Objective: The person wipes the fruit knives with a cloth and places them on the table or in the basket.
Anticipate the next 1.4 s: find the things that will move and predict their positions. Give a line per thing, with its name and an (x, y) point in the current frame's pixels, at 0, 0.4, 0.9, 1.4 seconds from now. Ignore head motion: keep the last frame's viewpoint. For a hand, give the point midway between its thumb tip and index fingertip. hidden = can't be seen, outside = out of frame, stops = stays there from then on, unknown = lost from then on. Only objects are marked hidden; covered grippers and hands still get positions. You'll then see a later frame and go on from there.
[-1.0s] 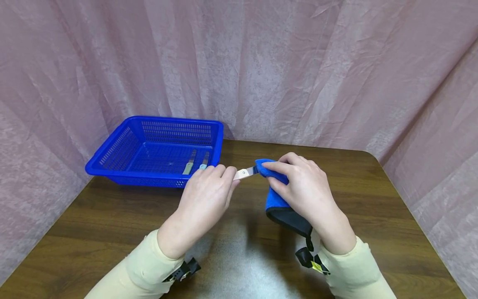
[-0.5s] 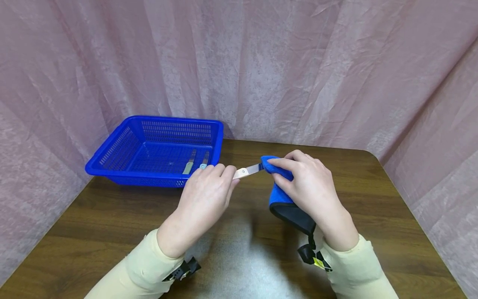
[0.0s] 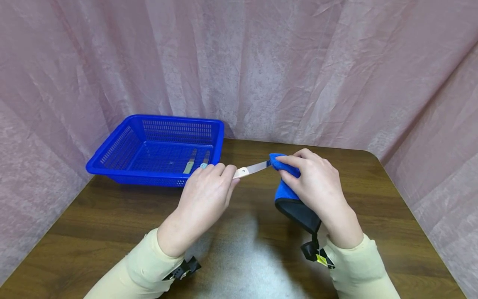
fruit knife with cream handle: (246, 171) (246, 170) (237, 168) hidden
left hand: (233, 176) (232, 176) (223, 173) unknown

